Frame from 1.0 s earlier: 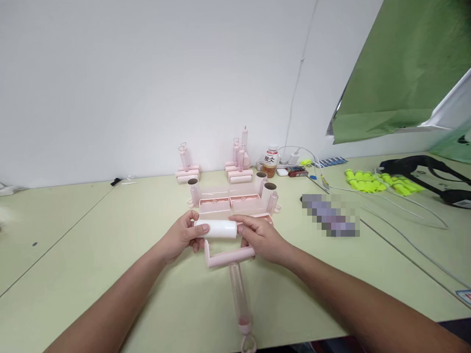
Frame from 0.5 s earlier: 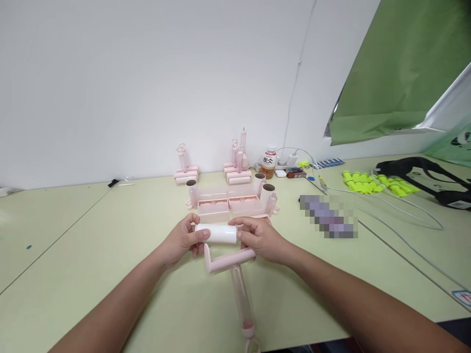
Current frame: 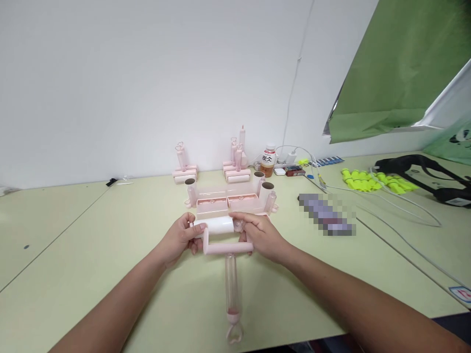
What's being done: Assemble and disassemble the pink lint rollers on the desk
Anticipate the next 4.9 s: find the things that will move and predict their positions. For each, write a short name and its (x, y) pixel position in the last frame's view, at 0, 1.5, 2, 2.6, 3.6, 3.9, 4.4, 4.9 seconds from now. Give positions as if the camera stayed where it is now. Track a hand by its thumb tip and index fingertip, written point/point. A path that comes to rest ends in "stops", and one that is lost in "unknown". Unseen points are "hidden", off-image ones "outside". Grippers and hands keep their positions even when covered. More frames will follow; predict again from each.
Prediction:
white lint paper roll: (215, 226) (214, 222) (241, 204) (237, 209) (178, 207) (187, 207) stops
pink lint roller frame: (228, 247) (221, 266) (245, 230) (246, 231) (253, 260) (251, 264) (254, 275) (217, 246)
clear roller handle with pink loop: (233, 292) (242, 308) (266, 279) (279, 282) (291, 290) (288, 291) (292, 294) (246, 264)
round pink end cap: hidden hidden (197, 234) (208, 237) stops
round pink end cap: (238, 226) (220, 234) stops
left hand: (209, 224)/(194, 225) (206, 219)/(195, 223) (214, 235)/(196, 234) (214, 241)/(211, 236) (177, 205)/(169, 193) (187, 206)/(181, 194) (244, 280)/(254, 267) (224, 267)/(221, 252)
right hand: (243, 227)/(228, 216) (229, 232)/(226, 224) (256, 202)/(256, 207) (252, 204)/(250, 209) (231, 227)/(228, 230) (229, 230)/(226, 234) (227, 243)/(228, 248) (227, 251)/(235, 265)

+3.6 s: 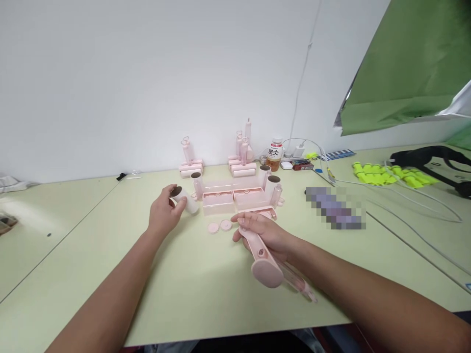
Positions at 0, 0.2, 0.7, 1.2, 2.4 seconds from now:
white lint paper roll: (185, 200) (193, 200) stops
pink lint roller frame: (258, 251) (256, 255) (259, 265) (223, 237) (158, 233)
clear roller handle with pink loop: (296, 280) (292, 281) (297, 284) (251, 255) (241, 259)
left hand: (183, 198)/(175, 186) (193, 200)/(187, 188) (249, 269)/(259, 257) (229, 257)/(227, 243) (187, 226)/(187, 239)
right hand: (236, 219)/(233, 222) (234, 222)/(231, 227) (232, 234)/(234, 239) (232, 242)/(241, 256) (234, 285)/(244, 275)

